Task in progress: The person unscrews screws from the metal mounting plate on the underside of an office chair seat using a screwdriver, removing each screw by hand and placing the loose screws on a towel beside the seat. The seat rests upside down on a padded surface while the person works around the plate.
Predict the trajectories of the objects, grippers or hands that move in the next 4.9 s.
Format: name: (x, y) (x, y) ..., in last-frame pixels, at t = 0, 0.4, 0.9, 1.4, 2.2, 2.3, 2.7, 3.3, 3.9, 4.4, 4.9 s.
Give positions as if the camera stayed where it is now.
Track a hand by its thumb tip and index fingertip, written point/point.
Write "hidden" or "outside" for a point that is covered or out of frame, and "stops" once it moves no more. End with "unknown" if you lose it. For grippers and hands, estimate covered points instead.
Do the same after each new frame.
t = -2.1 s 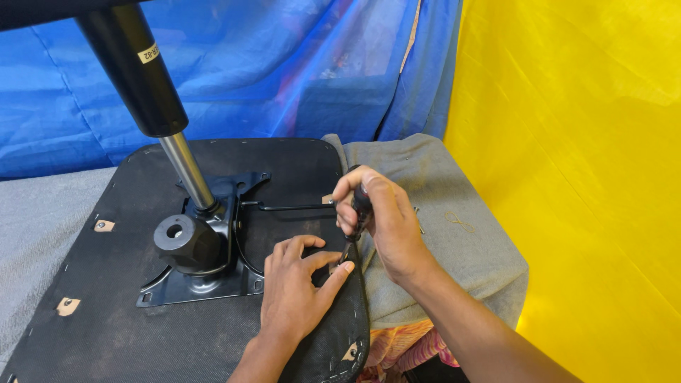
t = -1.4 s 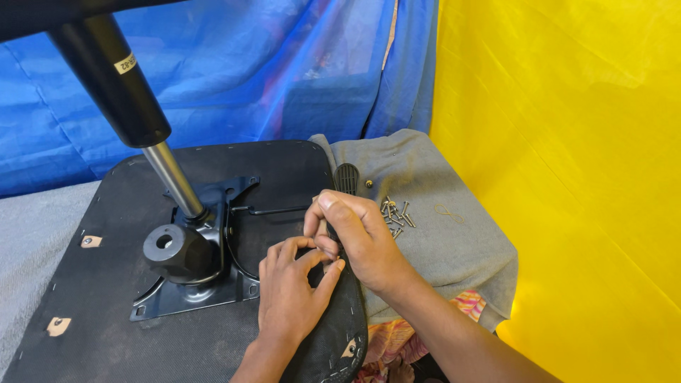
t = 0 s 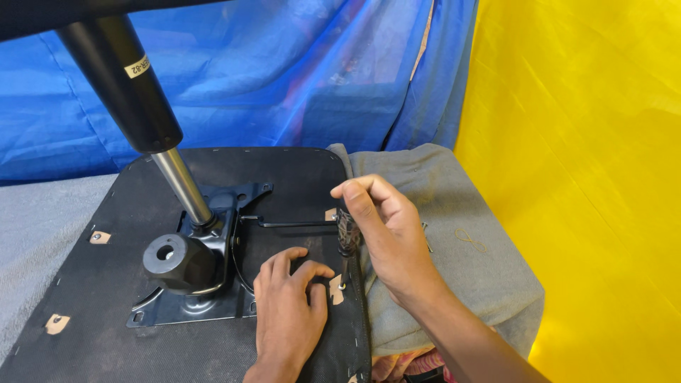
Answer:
black-handled screwdriver: (348, 235) (354, 234) (353, 241) (356, 240) (346, 238) (348, 238) (351, 238) (359, 240) (358, 238) (369, 243) (363, 237)
left hand: (315, 284)/(326, 268) (313, 286)/(334, 274) (316, 284)/(334, 279) (318, 284)/(340, 271) stops
right hand: (349, 187)/(336, 196) (379, 176)/(338, 190) (365, 194)/(338, 209) (360, 192)/(347, 202) (363, 191)/(331, 211) (372, 187)/(327, 210) (360, 196)/(344, 213) (375, 192)/(353, 209) (371, 190)/(354, 207) (382, 191)/(365, 206) (396, 176)/(337, 203)

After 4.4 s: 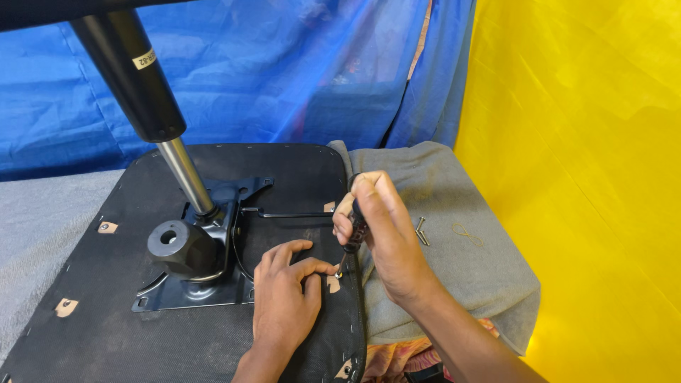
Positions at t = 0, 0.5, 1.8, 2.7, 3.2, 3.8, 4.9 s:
black-handled screwdriver: (355, 232) (349, 227) (340, 229) (349, 227) stops
left hand: (312, 277)/(331, 266) (315, 281)/(332, 264) (335, 275)/(338, 257) (345, 270)/(336, 265) (338, 268)/(342, 252) (344, 262)/(350, 252) (346, 270)/(339, 265)
right hand: (366, 181)/(352, 197) (379, 168)/(325, 195) (362, 183)/(325, 205) (355, 178)/(355, 177) (373, 159)/(338, 180) (366, 154)/(344, 167) (374, 164)/(331, 205)

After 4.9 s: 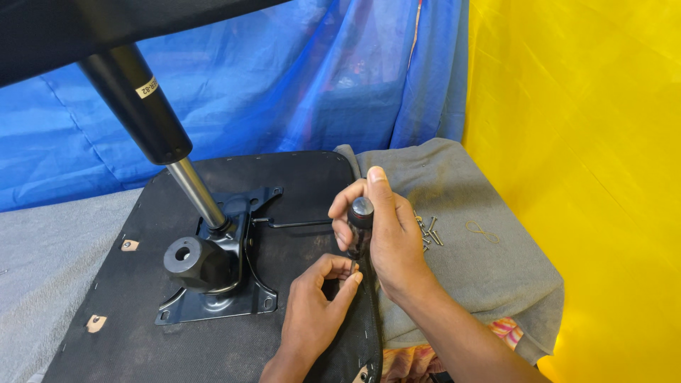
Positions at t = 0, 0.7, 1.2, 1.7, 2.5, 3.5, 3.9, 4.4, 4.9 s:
left hand: (357, 277)/(351, 272) (358, 274)/(353, 270) (345, 277)/(348, 264) (332, 282)/(346, 270) stops
right hand: (379, 171)/(338, 214) (362, 189)/(352, 188) (366, 185)/(342, 199) (359, 188)/(350, 199) (359, 194)/(353, 208) (385, 175)/(330, 214) (363, 190)/(351, 212) (367, 191)/(352, 209) (388, 185)/(340, 212)

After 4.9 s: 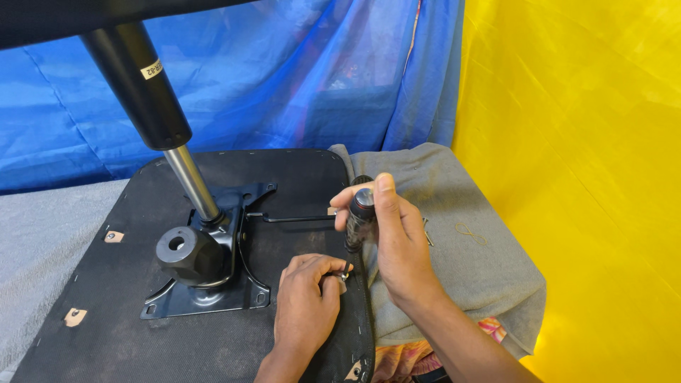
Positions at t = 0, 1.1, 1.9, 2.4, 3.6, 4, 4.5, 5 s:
left hand: (331, 277)/(342, 268) (330, 273)/(341, 266) (333, 273)/(344, 265) (334, 272)/(346, 266) (335, 273)/(344, 262) (344, 274)/(346, 264) stops
right hand: (388, 179)/(339, 206) (363, 180)/(343, 196) (382, 167)/(333, 190) (385, 173)/(364, 188) (397, 155)/(346, 174) (381, 175)/(335, 207) (366, 191)/(341, 216) (363, 196)/(347, 208)

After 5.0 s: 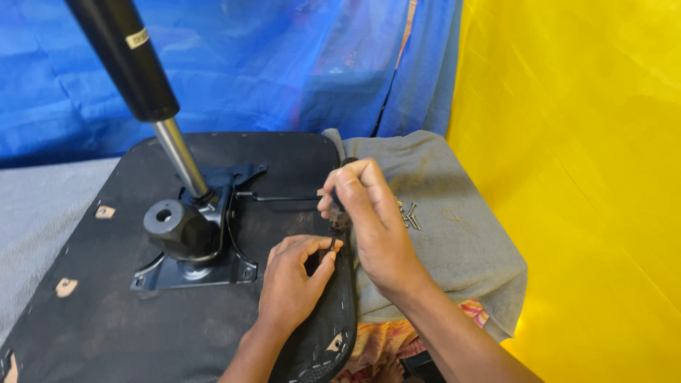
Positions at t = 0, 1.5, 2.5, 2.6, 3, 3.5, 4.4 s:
black-handled screwdriver: (339, 216) (340, 205) (318, 209) (320, 208) (325, 199) (327, 203) (334, 208)
left hand: (332, 256)/(335, 243) (326, 256)/(332, 247) (342, 253)/(319, 256) (342, 252)/(319, 255) (340, 254)/(332, 252) (340, 259)/(331, 256) (296, 252)/(302, 225)
right hand: (347, 175)/(332, 187) (368, 137)/(317, 177) (305, 177)/(300, 174) (309, 176)/(299, 170) (340, 153)/(307, 179) (331, 159)/(315, 184) (357, 147)/(309, 178)

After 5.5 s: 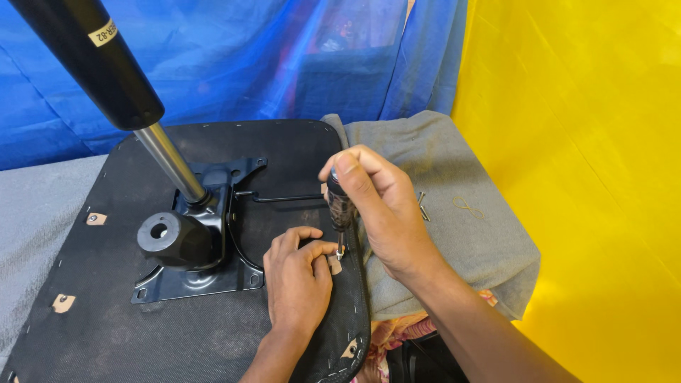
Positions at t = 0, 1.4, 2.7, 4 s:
left hand: (320, 254)/(334, 250) (348, 259)/(349, 247) (354, 258)/(336, 260) (324, 252)/(329, 240)
right hand: (343, 160)/(326, 179) (346, 154)/(326, 176) (366, 144)/(319, 187) (358, 151)/(336, 178)

